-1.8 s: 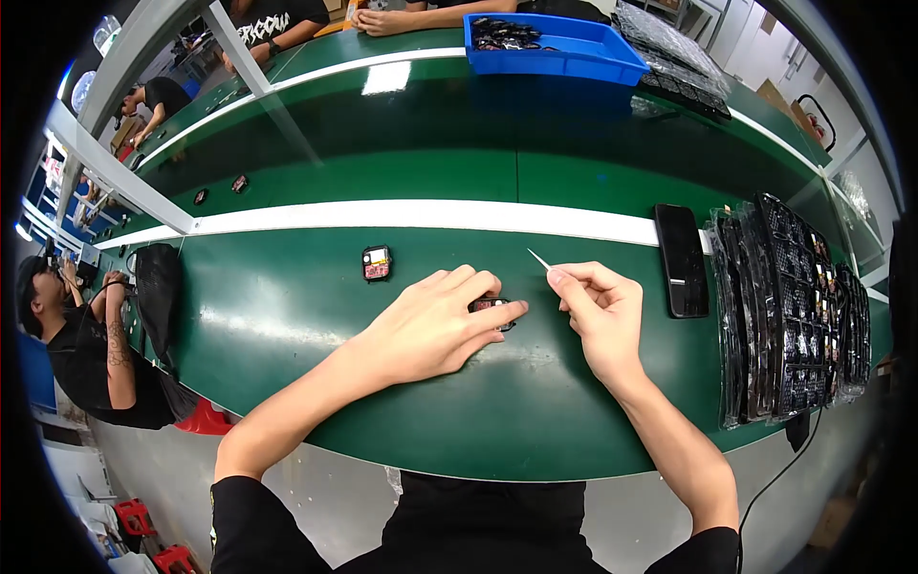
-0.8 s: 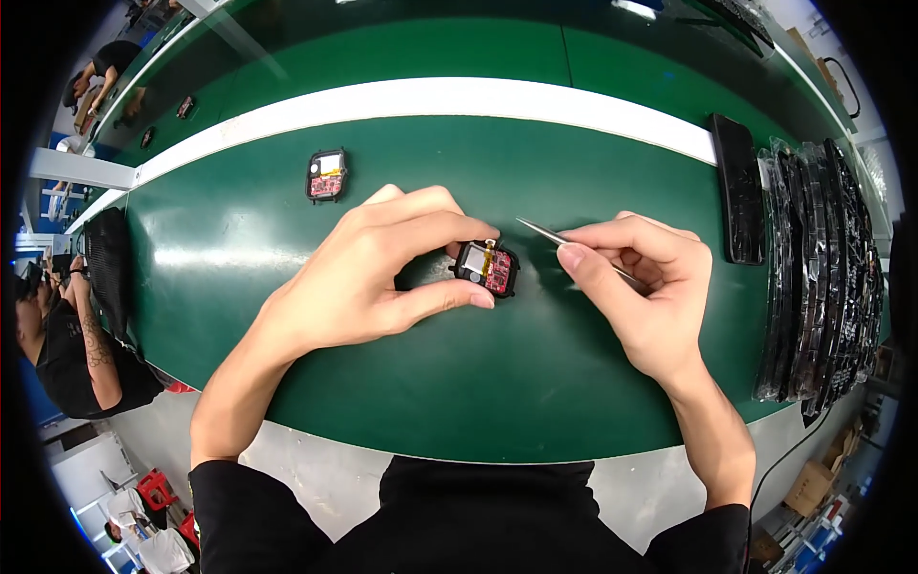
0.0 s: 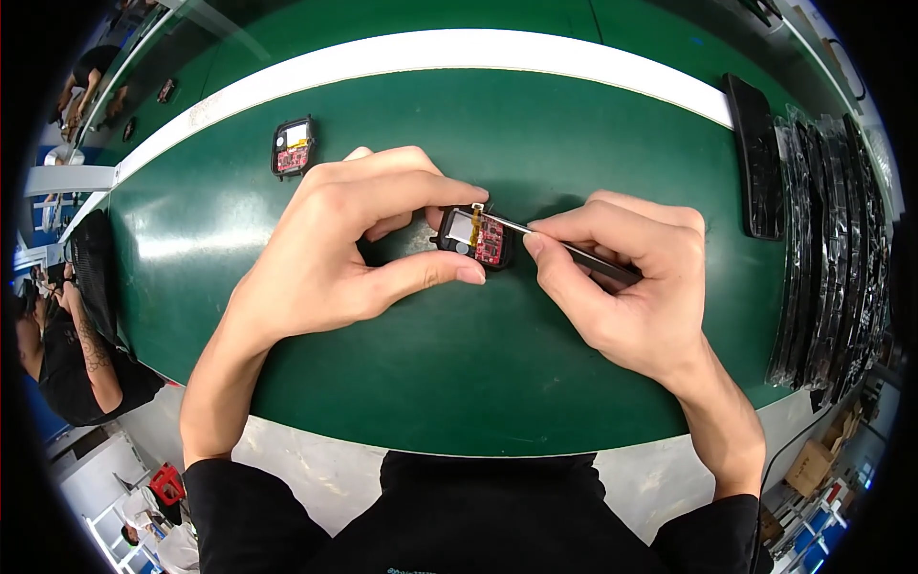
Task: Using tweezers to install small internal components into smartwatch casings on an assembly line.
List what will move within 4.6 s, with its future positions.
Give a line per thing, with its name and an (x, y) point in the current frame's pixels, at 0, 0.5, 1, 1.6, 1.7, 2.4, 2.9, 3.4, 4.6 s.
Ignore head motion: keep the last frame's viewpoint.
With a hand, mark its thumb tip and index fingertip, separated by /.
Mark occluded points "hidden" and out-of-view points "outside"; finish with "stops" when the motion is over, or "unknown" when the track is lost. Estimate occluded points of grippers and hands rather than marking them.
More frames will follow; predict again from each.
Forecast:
metal tweezers: (559, 245) (569, 236) (570, 234) (570, 232) (572, 230) (557, 245) (553, 250) (550, 251) (556, 261)
black smartwatch casing with red circuit board: (475, 237) (473, 234) (472, 235) (473, 235) (473, 234) (472, 232) (471, 231) (468, 237) (465, 252)
left hand: (460, 290)/(476, 200) (459, 281)/(464, 197) (458, 280)/(463, 198) (455, 276)/(463, 199) (458, 276)/(466, 200) (459, 273)/(466, 196) (458, 269)/(465, 197) (448, 281)/(463, 196) (445, 301)/(466, 220)
right hand: (551, 244)/(551, 244) (552, 233)/(555, 219) (555, 240)/(554, 233) (556, 234)/(554, 208) (558, 232)/(557, 206) (549, 244)/(551, 226) (543, 249)/(545, 232) (536, 247)/(532, 228) (542, 259)/(536, 245)

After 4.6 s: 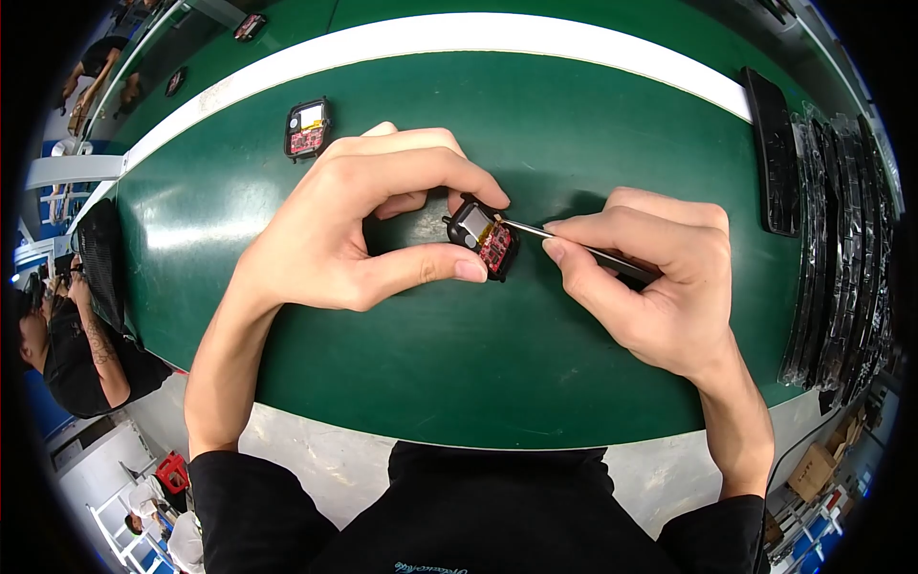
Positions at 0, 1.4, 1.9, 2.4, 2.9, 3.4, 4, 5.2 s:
metal tweezers: (577, 248) (574, 254) (574, 257) (581, 201) (545, 223) (861, 348) (869, 378) (603, 216)
black smartwatch casing with red circuit board: (483, 238) (479, 238) (481, 239) (487, 225) (510, 240) (844, 345) (864, 357) hidden
black smartwatch casing with red circuit board: (250, 26) (250, 26) (250, 26) (250, 26) (250, 26) outside (542, 102) (516, 213)
left hand: (462, 287)/(485, 205) (463, 284)/(481, 214) (465, 282)/(483, 212) (477, 272)/(502, 196) (447, 241)/(510, 167) (365, 12)/outside (487, 126)/(528, 66) (488, 266)/(512, 183)
right hand: (562, 247)/(557, 232) (562, 250)/(564, 240) (565, 256)/(565, 245) (565, 202)/(560, 186) (513, 275)/(528, 209) (815, 376)/(867, 321) (862, 361)/(867, 363) (592, 225)/(576, 200)

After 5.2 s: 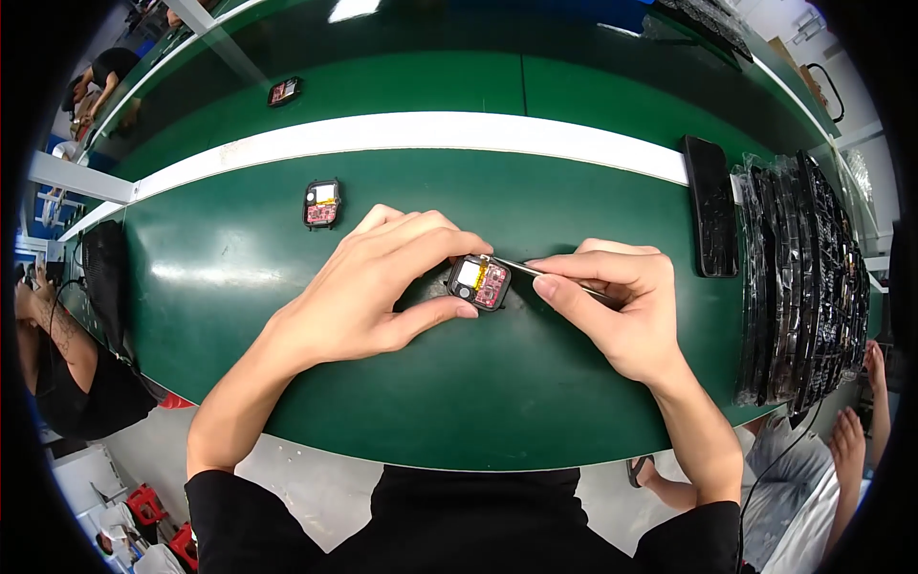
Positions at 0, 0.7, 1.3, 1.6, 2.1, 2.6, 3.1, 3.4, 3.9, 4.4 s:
metal tweezers: (551, 280) (539, 286) (538, 286) (537, 288) (528, 286) (535, 294) (529, 297) (529, 301) (545, 270) (518, 289)
black smartwatch casing with red circuit board: (479, 283) (479, 280) (484, 281) (483, 280) (478, 283) (474, 294) (471, 299) (473, 296) (474, 293) (505, 310)
left hand: (462, 321)/(481, 256) (459, 318)/(476, 254) (456, 314)/(474, 253) (457, 310)/(472, 251) (452, 310)/(464, 252) (447, 329)/(466, 264) (450, 327)/(462, 274) (450, 322)/(461, 273) (451, 323)/(476, 265) (437, 316)/(493, 250)
right hand: (543, 287)/(530, 268) (530, 286)/(525, 282) (524, 284)/(519, 273) (527, 286)/(521, 265) (521, 286)/(514, 267) (529, 294)/(523, 285) (518, 299)/(508, 287) (520, 302)/(511, 287) (531, 277)/(532, 256) (487, 321)/(500, 270)

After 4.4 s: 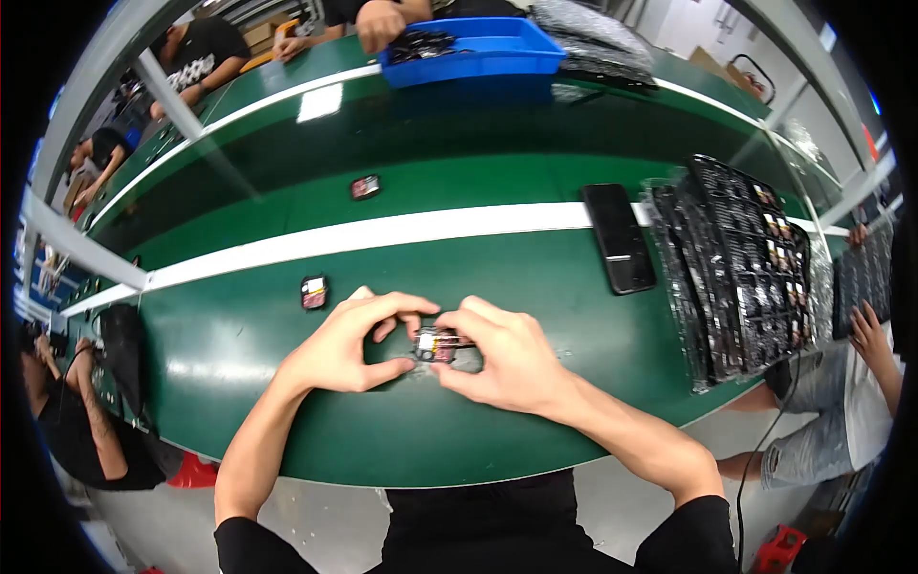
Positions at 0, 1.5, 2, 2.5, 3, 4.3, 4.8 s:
metal tweezers: (459, 339) (678, 182) (484, 307) (481, 336) (470, 336) (457, 337) (468, 341)
black smartwatch casing with red circuit board: (366, 187) (416, 328) (411, 334) (416, 331) (415, 332) (412, 333) (409, 338)
left hand: (404, 370)/(435, 313) (442, 349)/(444, 326) (417, 363)/(418, 313) (416, 370)/(415, 323) (415, 370)/(417, 323) (408, 372)/(407, 323) (406, 378)/(410, 328)
right hand: (441, 367)/(442, 327) (675, 193)/(652, 194) (474, 314)/(468, 304) (472, 337)/(468, 333) (464, 338)/(462, 336) (459, 340)/(450, 329) (462, 343)/(453, 336)

